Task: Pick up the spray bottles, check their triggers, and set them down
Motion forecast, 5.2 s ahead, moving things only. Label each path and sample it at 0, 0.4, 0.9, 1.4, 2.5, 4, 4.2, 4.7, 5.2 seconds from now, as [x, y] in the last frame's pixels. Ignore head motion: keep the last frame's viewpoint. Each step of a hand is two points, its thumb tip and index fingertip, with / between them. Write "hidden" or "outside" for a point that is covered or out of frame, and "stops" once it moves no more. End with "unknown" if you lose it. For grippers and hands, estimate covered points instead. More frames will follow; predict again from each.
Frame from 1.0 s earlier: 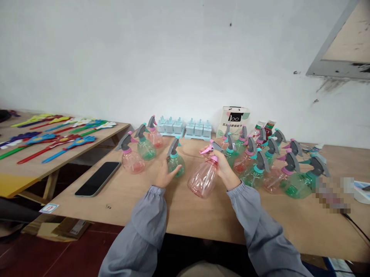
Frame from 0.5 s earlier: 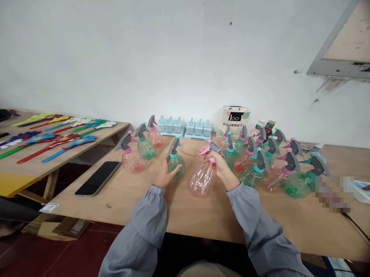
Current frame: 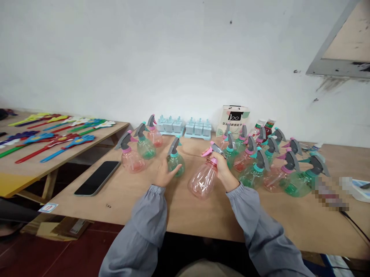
pink spray bottle: [204, 176] [228, 176] [228, 173] stops
green spray bottle: [176, 163] [176, 163] [176, 162] [178, 164] [192, 180] [191, 179] [190, 178] [190, 180] [197, 171]
pink spray bottle: [132, 158] [132, 158] [132, 158] [132, 158] hidden [158, 169] stops
right hand: [209, 155]/[206, 152] [225, 156]/[226, 156] [229, 155]/[240, 149] [227, 173]/[242, 166] [188, 160]/[186, 155] [198, 154]/[196, 150] [198, 154]/[196, 149] [197, 154]/[194, 150] [192, 150]/[194, 153]

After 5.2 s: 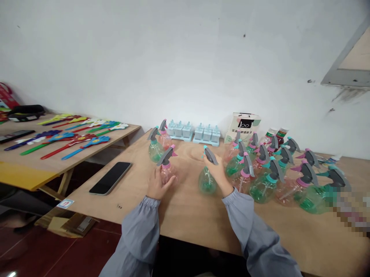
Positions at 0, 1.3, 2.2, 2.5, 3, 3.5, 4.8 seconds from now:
green spray bottle: [208, 178] [208, 157] [216, 147] stops
pink spray bottle: [168, 172] [168, 172] [172, 174] [191, 180] [194, 185] [196, 182] hidden
green spray bottle: [156, 150] [156, 150] [156, 150] [156, 150] [162, 157] [168, 162] [168, 162]
left hand: [173, 175]/[163, 163] [174, 175]/[163, 163] [176, 178]/[169, 164] [191, 188]/[185, 170] unknown
right hand: [203, 155]/[204, 159] [204, 162]/[216, 155] [195, 160]/[206, 153] [183, 165]/[192, 151] [193, 160]/[191, 153] [199, 158]/[196, 154] unknown

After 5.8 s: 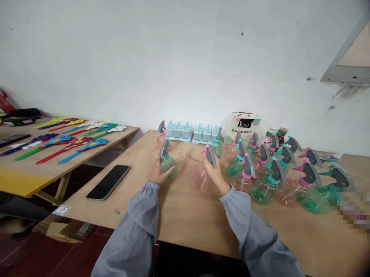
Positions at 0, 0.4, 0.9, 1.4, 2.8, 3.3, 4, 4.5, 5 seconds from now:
pink spray bottle: [202, 177] [209, 171] [214, 168] [216, 165] stops
green spray bottle: [168, 165] [168, 165] [168, 164] [169, 165] [192, 186] [193, 189] [194, 193] stops
pink spray bottle: [162, 140] [162, 140] [162, 140] [162, 140] [167, 148] [164, 166] stops
left hand: [173, 167]/[163, 155] [174, 167]/[164, 154] [174, 167]/[164, 154] [174, 167]/[165, 155] [170, 142]/[166, 141] [170, 163]/[161, 158] [171, 166]/[160, 157] stops
right hand: [203, 158]/[201, 153] [206, 156]/[209, 153] [209, 167]/[218, 158] [213, 168]/[225, 158] [191, 166]/[188, 159] [193, 160]/[191, 154] [199, 166]/[196, 165] stops

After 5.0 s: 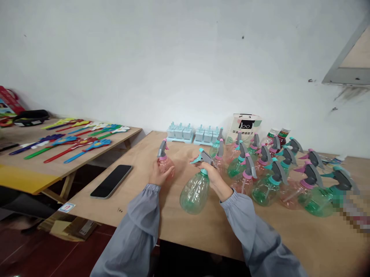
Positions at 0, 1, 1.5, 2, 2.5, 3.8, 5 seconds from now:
green spray bottle: [195, 191] [214, 192] [217, 187] stops
pink spray bottle: [165, 165] [166, 165] [169, 168] [170, 170] [182, 180] [179, 181] [163, 173]
left hand: [173, 166]/[162, 157] [173, 167]/[162, 157] [173, 170]/[165, 162] [176, 156]/[171, 150] [181, 161]/[184, 155] [173, 156]/[173, 160] [168, 161]/[162, 156]
right hand: [199, 164]/[198, 163] [212, 170]/[223, 160] [212, 173]/[226, 164] [222, 184]/[231, 178] [217, 188]/[226, 179] [215, 187]/[224, 177] [215, 187]/[224, 177]

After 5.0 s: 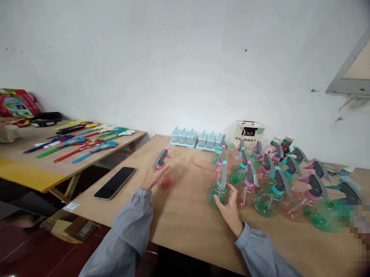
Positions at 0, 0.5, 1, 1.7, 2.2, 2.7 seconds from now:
pink spray bottle: [219, 169] [219, 169] [219, 169] [219, 169] [218, 170] [218, 186]
green spray bottle: [219, 194] [217, 198] [214, 198] [191, 202] [182, 196] [183, 195]
pink spray bottle: [165, 177] [167, 159] [169, 146] stops
right hand: [216, 194]/[226, 184] [213, 199]/[222, 187] [210, 204]/[217, 187] [200, 197]/[210, 180] [211, 171]/[221, 161] [211, 188]/[220, 175]

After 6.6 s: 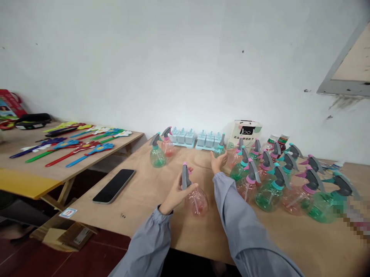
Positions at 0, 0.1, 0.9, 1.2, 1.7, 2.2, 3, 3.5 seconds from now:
green spray bottle: [219, 152] [220, 154] [221, 192] stops
pink spray bottle: [196, 200] [196, 202] [201, 230] [202, 221] [197, 208] [196, 207] [196, 206] [154, 185]
left hand: [196, 184]/[192, 168] [195, 186]/[192, 169] [201, 194]/[206, 181] [199, 189]/[203, 180] [200, 183]/[203, 179] [200, 184]/[204, 179] [198, 181]/[203, 179] [162, 165]/[159, 160]
right hand: [213, 151]/[226, 150] [213, 154]/[225, 152] [213, 197]/[225, 185] stops

